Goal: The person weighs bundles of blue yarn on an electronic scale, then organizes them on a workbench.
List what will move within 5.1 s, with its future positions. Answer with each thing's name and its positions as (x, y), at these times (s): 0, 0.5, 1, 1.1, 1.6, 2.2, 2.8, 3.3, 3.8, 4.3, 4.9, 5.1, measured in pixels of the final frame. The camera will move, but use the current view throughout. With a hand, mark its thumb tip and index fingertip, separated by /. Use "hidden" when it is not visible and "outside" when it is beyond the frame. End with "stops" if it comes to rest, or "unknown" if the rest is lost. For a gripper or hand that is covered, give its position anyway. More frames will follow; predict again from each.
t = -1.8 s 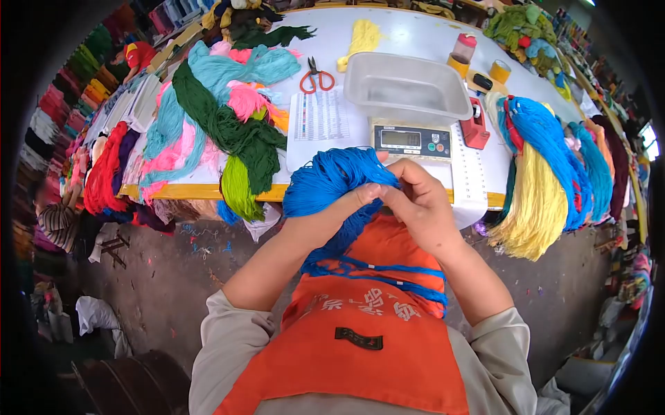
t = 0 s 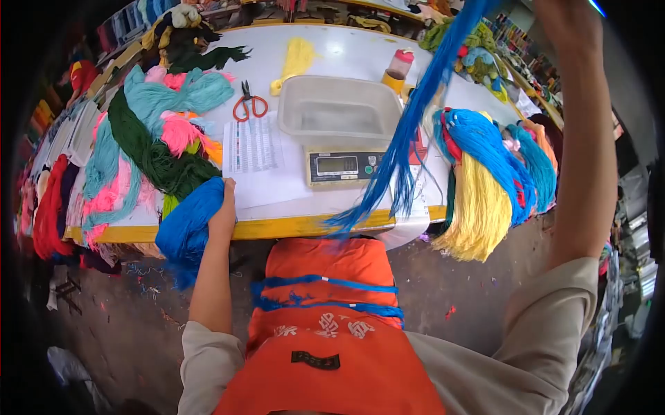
large blue yarn hank: (189, 223) (190, 220) (192, 223) (193, 223) (192, 222) (281, 243) (307, 241) (307, 236) (251, 250) (296, 269) (302, 266) (306, 272)
small blue yarn bundle: (410, 130) (360, 105) (353, 125) (353, 125) (366, 128) (436, 221) (382, 235) (381, 229) (393, 268) (402, 287) (374, 273) (378, 275)
left hand: (229, 182)/(233, 187) (229, 181)/(232, 186) (230, 182)/(232, 187) (230, 182)/(232, 187) (228, 187)/(230, 181) (307, 226)/(330, 214) (339, 221)/(363, 212) (346, 224)/(361, 219) (199, 207)/(198, 221) (343, 271)/(354, 249) (345, 270)/(352, 255) (349, 277)/(356, 263)

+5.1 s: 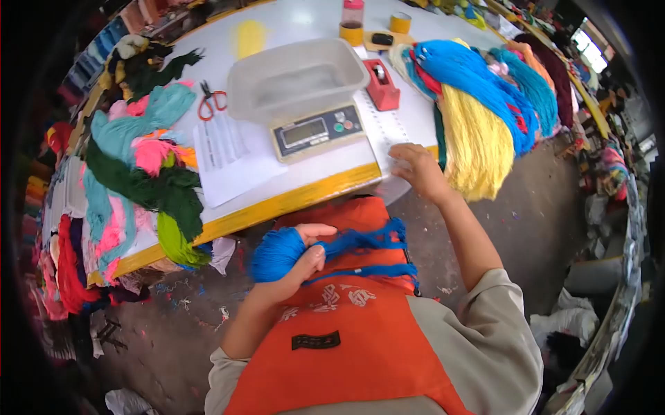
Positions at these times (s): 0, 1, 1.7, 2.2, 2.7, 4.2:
large blue yarn hank: (276, 254) (272, 259) (280, 262) (274, 263) (273, 263) (140, 297)
small blue yarn bundle: (353, 242) (370, 242) (373, 243) (359, 243) (359, 235) (299, 261)
small white label: hidden hidden (356, 229) (327, 213) (340, 235) hidden
left hand: (321, 250)/(329, 232) (325, 243)/(335, 231) (338, 251)/(344, 226) (329, 247)/(316, 200) (324, 252)/(322, 253) (146, 265)/(154, 255)
right hand: (398, 174)/(396, 158) (393, 169)/(392, 158) (368, 236)/(360, 233) (324, 237)/(317, 219) (329, 256)/(324, 243) (404, 225)/(397, 212)

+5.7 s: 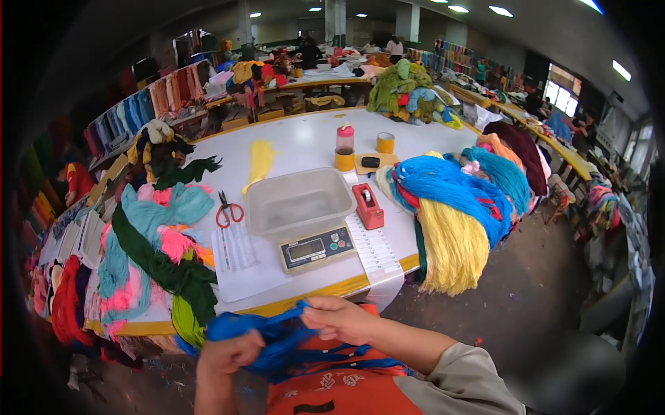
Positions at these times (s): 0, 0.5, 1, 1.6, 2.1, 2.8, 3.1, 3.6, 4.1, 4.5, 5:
large blue yarn hank: (244, 334) (183, 350) (141, 343) (208, 315) (209, 317) (210, 314) (221, 320) (238, 319) (228, 321) (252, 367) (219, 389)
small blue yarn bundle: hidden (413, 308) (360, 244) (284, 202) (293, 211) stops
left hand: (240, 334)/(243, 338) (59, 305)/(62, 302) (163, 291)/(167, 289) (221, 292)/(227, 298) (225, 292)/(227, 295) (225, 292)/(229, 296) (219, 300)/(247, 286) (251, 301)/(267, 290) (236, 309)/(250, 312) (247, 393)/(247, 398) (211, 379)/(220, 377)
right hand: (309, 312)/(310, 320) (455, 278)/(455, 285) (428, 139)/(419, 153) (296, 164)/(301, 162) (365, 312)/(364, 291) (433, 376)/(445, 344) (273, 309)/(268, 295) (267, 303)/(267, 303) (267, 313)/(268, 321) (277, 132)/(273, 150) (319, 232)/(314, 226)

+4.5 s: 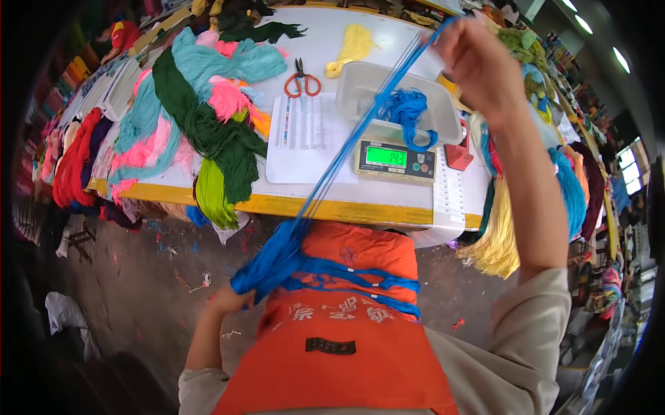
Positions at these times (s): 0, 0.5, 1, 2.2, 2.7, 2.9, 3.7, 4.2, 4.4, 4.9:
large blue yarn hank: (267, 265) (226, 289) (292, 277) (341, 248) (331, 245) (303, 235) (352, 253) (333, 253) (337, 257) (357, 261)
small blue yarn bundle: (405, 111) (403, 114) (407, 115) (380, 231) (385, 229) (372, 253) (384, 262) (387, 253) (391, 260) (400, 265)
small white label: hidden hidden hidden hidden hidden hidden hidden hidden (463, 215) (431, 278)
left hand: (252, 293)/(249, 298) (221, 274)/(232, 273) (309, 296)/(341, 292) (374, 236)/(392, 217) (363, 235)/(378, 215) (322, 228)/(339, 217) (391, 266)/(393, 243) (370, 259)/(377, 241) (373, 264)/(380, 248) (395, 276)/(396, 244)
right hand: (474, 24)/(459, 37) (427, 150)/(426, 140) (416, 164)/(419, 154) (372, 251)/(371, 247) (382, 244)/(373, 240) (382, 262)/(374, 268) (397, 271)/(398, 276) (465, 229)/(471, 219) (465, 225)/(469, 217) (437, 272)/(436, 268)

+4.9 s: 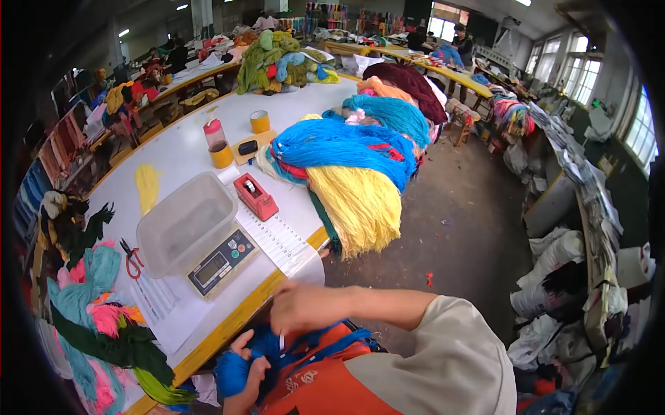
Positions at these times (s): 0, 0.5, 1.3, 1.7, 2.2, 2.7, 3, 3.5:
large blue yarn hank: (231, 371) (228, 379) (218, 373) (211, 377) (178, 403) outside (158, 410) (164, 377)
small blue yarn bundle: (266, 344) (269, 368) (256, 362) (248, 351) (239, 349) (261, 372) (257, 377) (257, 377)
small white label: (282, 341) (242, 351) (238, 355) (236, 357) (198, 378) (279, 356) (265, 368) (265, 368)
left hand: (262, 359)/(249, 335) (254, 362)/(223, 331) (240, 367)/(249, 370) (233, 358)/(236, 362) (150, 398)/(163, 396) outside/(155, 414) (162, 409)/(145, 369) (180, 377)/(175, 341)
right hand: (290, 328)/(285, 326) (249, 358)/(237, 350) (252, 372)/(246, 366) (241, 362)/(230, 348) (314, 291)/(316, 291) (373, 281)/(375, 279) (271, 331)/(259, 329) (191, 359)/(190, 354)

